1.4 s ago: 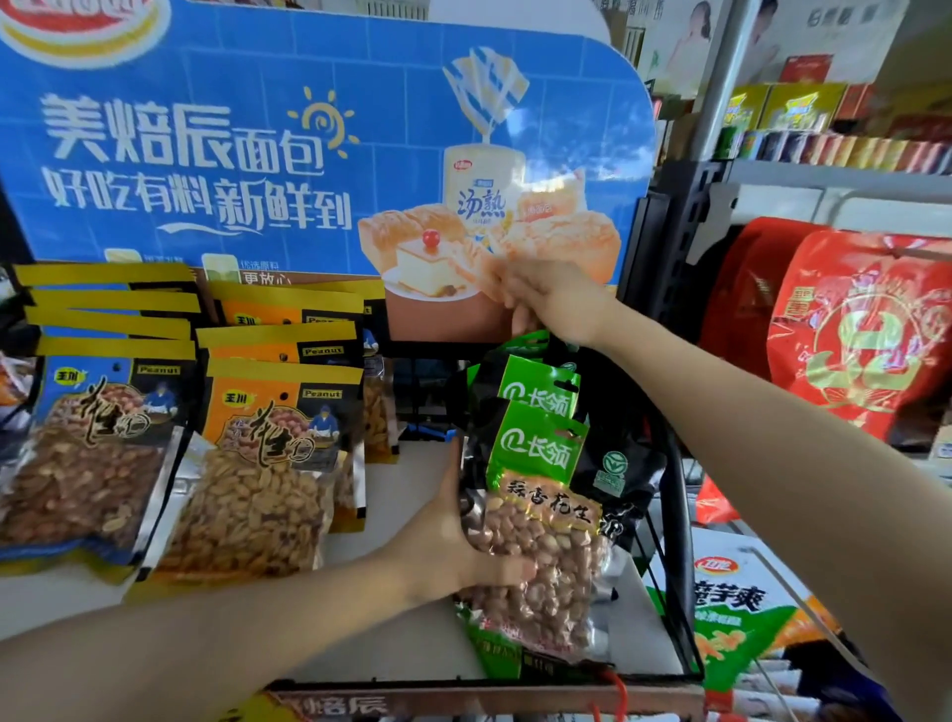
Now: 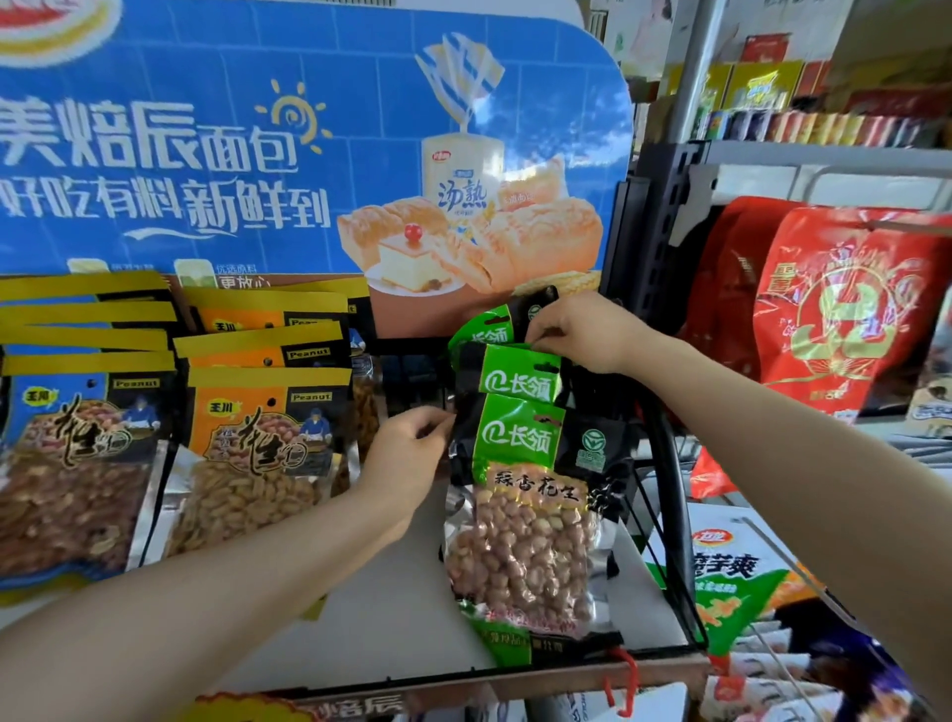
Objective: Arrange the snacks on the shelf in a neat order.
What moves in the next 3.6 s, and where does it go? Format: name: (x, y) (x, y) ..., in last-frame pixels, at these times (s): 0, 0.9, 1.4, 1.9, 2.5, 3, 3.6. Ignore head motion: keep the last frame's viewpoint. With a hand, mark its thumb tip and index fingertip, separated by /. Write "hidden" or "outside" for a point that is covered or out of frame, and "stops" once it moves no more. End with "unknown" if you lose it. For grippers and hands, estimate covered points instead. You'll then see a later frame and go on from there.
green and black peanut bag: (497, 326) (493, 333) (472, 350) (472, 350) (478, 343) (517, 330) hidden
left hand: (448, 416)/(469, 427) (442, 431)/(445, 444) (466, 479)/(451, 512) (504, 547)/(473, 552) (479, 454)/(454, 435) (486, 456)/(458, 485) (504, 463)/(464, 479)
right hand: (537, 339)/(528, 340) (512, 317)/(508, 320) (502, 359)/(501, 344) (490, 358)/(490, 345) (485, 321)/(473, 310) (519, 310)/(519, 306) (499, 355)/(499, 352)

